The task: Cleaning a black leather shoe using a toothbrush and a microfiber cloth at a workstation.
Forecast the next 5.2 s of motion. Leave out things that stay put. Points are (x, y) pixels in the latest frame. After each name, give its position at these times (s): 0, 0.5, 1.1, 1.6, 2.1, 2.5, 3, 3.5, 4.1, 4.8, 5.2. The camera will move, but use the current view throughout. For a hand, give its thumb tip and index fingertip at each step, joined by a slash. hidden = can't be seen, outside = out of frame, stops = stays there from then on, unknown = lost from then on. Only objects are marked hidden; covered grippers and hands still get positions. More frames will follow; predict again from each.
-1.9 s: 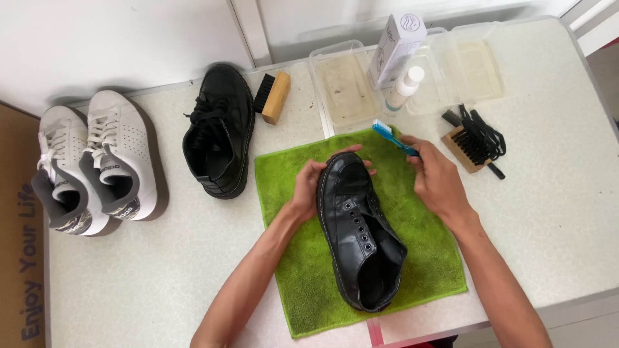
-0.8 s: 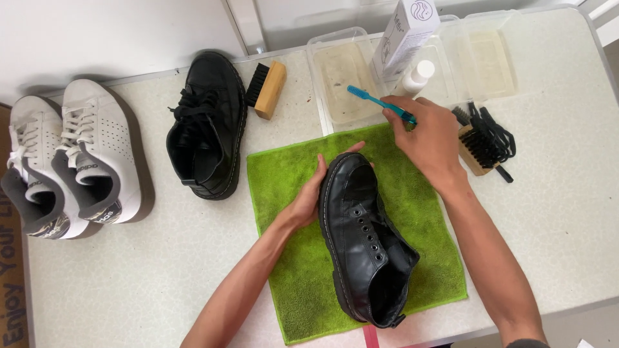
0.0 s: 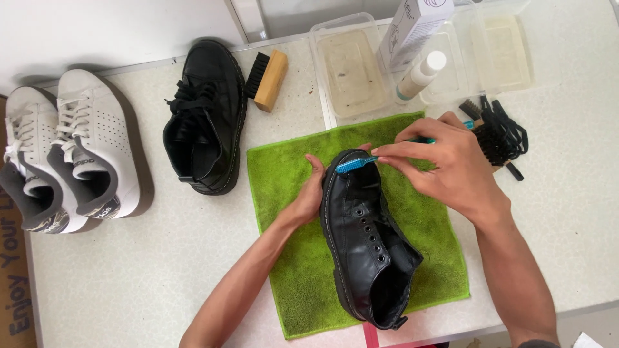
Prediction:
blue toothbrush: (404, 146) (405, 148) (398, 161) (400, 151) (392, 152) (393, 160) (397, 153) (397, 154) (407, 143) (389, 163) (393, 154)
left hand: (312, 157)/(347, 188) (312, 156)/(357, 176) (312, 155)/(361, 159) (310, 156)/(361, 149) (313, 156)/(361, 165) (313, 153)/(361, 155) (312, 156)/(356, 164) (312, 155)/(360, 162) (306, 158)/(366, 149) (312, 138)/(362, 150) (309, 155)/(357, 137)
right hand: (380, 160)/(376, 151) (377, 162)/(375, 153) (375, 176)/(370, 168) (382, 161)/(378, 154) (370, 165)/(368, 154) (373, 176)/(367, 165) (373, 166)/(370, 158) (375, 172)/(372, 160) (386, 155)/(380, 146) (369, 178)/(368, 174) (372, 170)/(371, 166)

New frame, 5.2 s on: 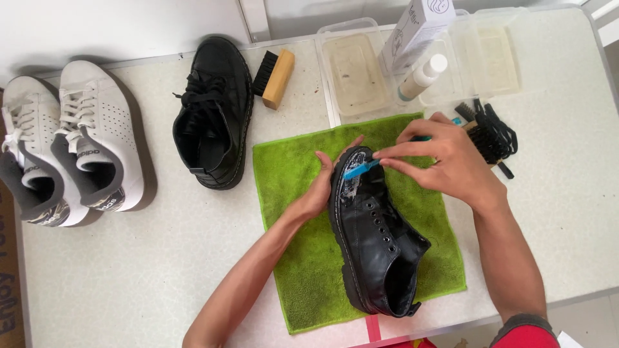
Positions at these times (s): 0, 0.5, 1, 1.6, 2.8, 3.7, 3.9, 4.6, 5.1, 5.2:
blue toothbrush: (402, 148) (396, 158) (401, 157) (399, 163) (405, 157) (398, 166) (416, 147) (415, 141) (414, 141) (403, 157)
right hand: (382, 163)/(380, 159) (376, 174)/(376, 172) (382, 168)/(380, 168) (384, 175)/(380, 172) (385, 171)/(383, 167) (381, 180)/(377, 178) (396, 161)/(388, 155) (396, 153)/(389, 146) (393, 158)/(389, 151) (383, 172)/(379, 167)

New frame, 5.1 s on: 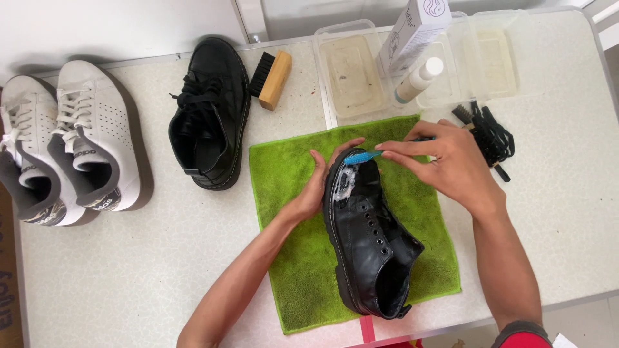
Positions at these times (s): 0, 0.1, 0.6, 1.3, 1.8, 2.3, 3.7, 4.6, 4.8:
black leather shoe without laces: (368, 234) (368, 233) (369, 233) (360, 234) (356, 236) (348, 237) (361, 237) stops
blue toothbrush: (407, 143) (396, 159) (409, 146) (407, 147) (411, 144) (412, 148) (418, 144) (417, 147) (423, 149)
left hand: (308, 148)/(358, 135) (310, 148)/(357, 135) (314, 147)/(369, 135) (333, 146)/(352, 146) (339, 141)/(373, 145) (329, 150)/(361, 146) (338, 145)/(370, 146) stops
right hand: (387, 159)/(383, 153) (376, 174)/(373, 169) (386, 158)/(381, 154) (384, 156)/(377, 148) (393, 156)/(385, 148) (394, 158)/(384, 151) (404, 154)/(389, 139) (401, 154)/(397, 152) (409, 156)/(410, 149)

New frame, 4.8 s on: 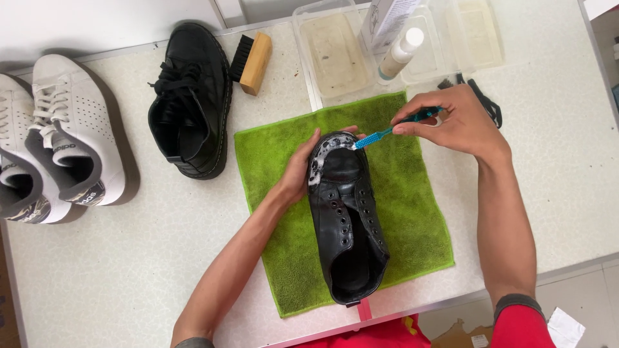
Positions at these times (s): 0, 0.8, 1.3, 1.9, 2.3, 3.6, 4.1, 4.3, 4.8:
black leather shoe without laces: (346, 218) (353, 219) (362, 220) stops
blue toothbrush: (406, 122) (393, 130) (390, 137) (385, 142) (382, 150) (385, 144) (377, 147) (387, 138) (380, 160)
left hand: (323, 127)/(357, 126) (316, 123)/(363, 129) (296, 151)/(339, 128) (303, 165)/(345, 132) (299, 161)/(346, 129) (301, 150)/(345, 126) (302, 149)/(346, 126) (303, 147)/(345, 124) (306, 144)/(345, 126)
right hand: (393, 131)/(393, 124) (373, 138)/(373, 135) (374, 144)/(380, 140) (369, 158)/(371, 153) (366, 161)/(374, 160) (369, 157)/(371, 153) (362, 159)/(365, 158) (371, 150)/(374, 148) (365, 173)/(370, 169)

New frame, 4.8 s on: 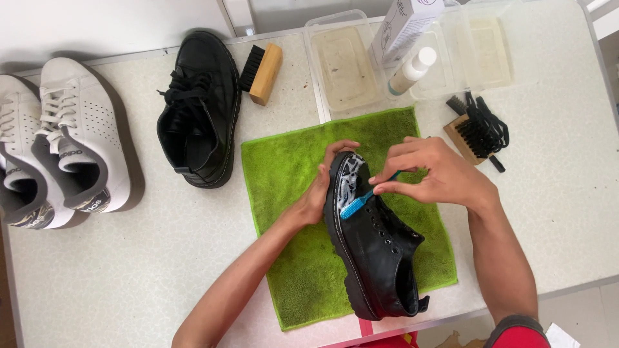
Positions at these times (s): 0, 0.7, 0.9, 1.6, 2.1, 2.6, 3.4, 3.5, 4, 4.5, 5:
black leather shoe without laces: (371, 239) (370, 240) (370, 239) (370, 239) (369, 239) (369, 239) (369, 238) (369, 236) (359, 240) (343, 245) (341, 244)
blue toothbrush: (388, 180) (390, 169) (391, 174) (401, 149) (389, 163) (400, 148) (393, 158) (396, 159) (399, 146) (397, 150) (401, 155)
left hand: (314, 160)/(352, 142) (329, 163)/(352, 142) (330, 164)/(351, 142) (328, 164)/(350, 140) (327, 163)/(348, 139) (329, 163)/(352, 139) (327, 158)/(359, 139) (320, 154)/(364, 134) (329, 150)/(367, 134) (333, 147)/(363, 151) (328, 150)/(356, 152)
right hand: (373, 192)/(377, 189) (376, 185)/(380, 182) (374, 189)/(381, 187) (383, 159)/(384, 156) (369, 170)/(371, 169) (380, 153)/(378, 154) (376, 161)/(380, 160) (377, 164)/(381, 164) (378, 150)/(380, 150) (378, 151)/(376, 155) (381, 162)/(380, 163)

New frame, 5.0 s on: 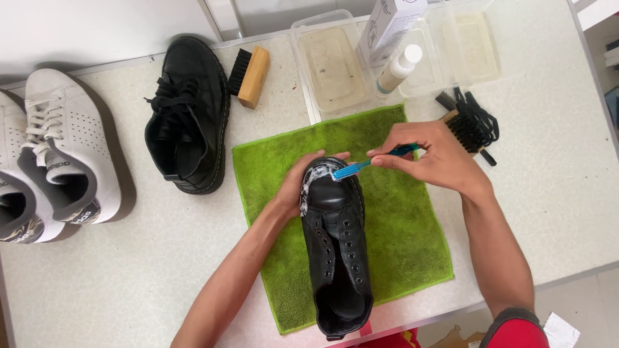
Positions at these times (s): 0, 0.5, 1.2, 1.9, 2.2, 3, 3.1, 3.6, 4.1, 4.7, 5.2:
black leather shoe without laces: (337, 246) (334, 247) (345, 248) (361, 245) (362, 246) (362, 247) (361, 246) (360, 244) (358, 246) (359, 247) (362, 251)
blue toothbrush: (390, 155) (392, 159) (415, 133) (420, 148) (433, 146) (435, 151) stops
green microfiber cloth: (342, 216) (342, 216) (342, 216) (342, 216) (342, 216) (339, 225) (331, 231) (330, 233) (327, 230) (330, 231) (322, 234)
left hand: (319, 152)/(348, 152) (320, 154)/(346, 152) (312, 144)/(360, 156) (337, 161)/(365, 143) (331, 159)/(358, 140) (327, 162)/(352, 154) (332, 164)/(342, 153) (332, 168)/(343, 155) (329, 169)/(340, 146) (329, 164)/(332, 142) (323, 170)/(333, 148)
right hand: (371, 162)/(370, 163) (376, 166)/(380, 167) (406, 131)/(397, 135) (427, 150)/(417, 133) (448, 151)/(434, 131) (379, 176)/(394, 132) (358, 192)/(356, 154) (339, 185)/(313, 168) (356, 171)/(347, 167) (361, 180)/(347, 176) (358, 203)/(337, 207)

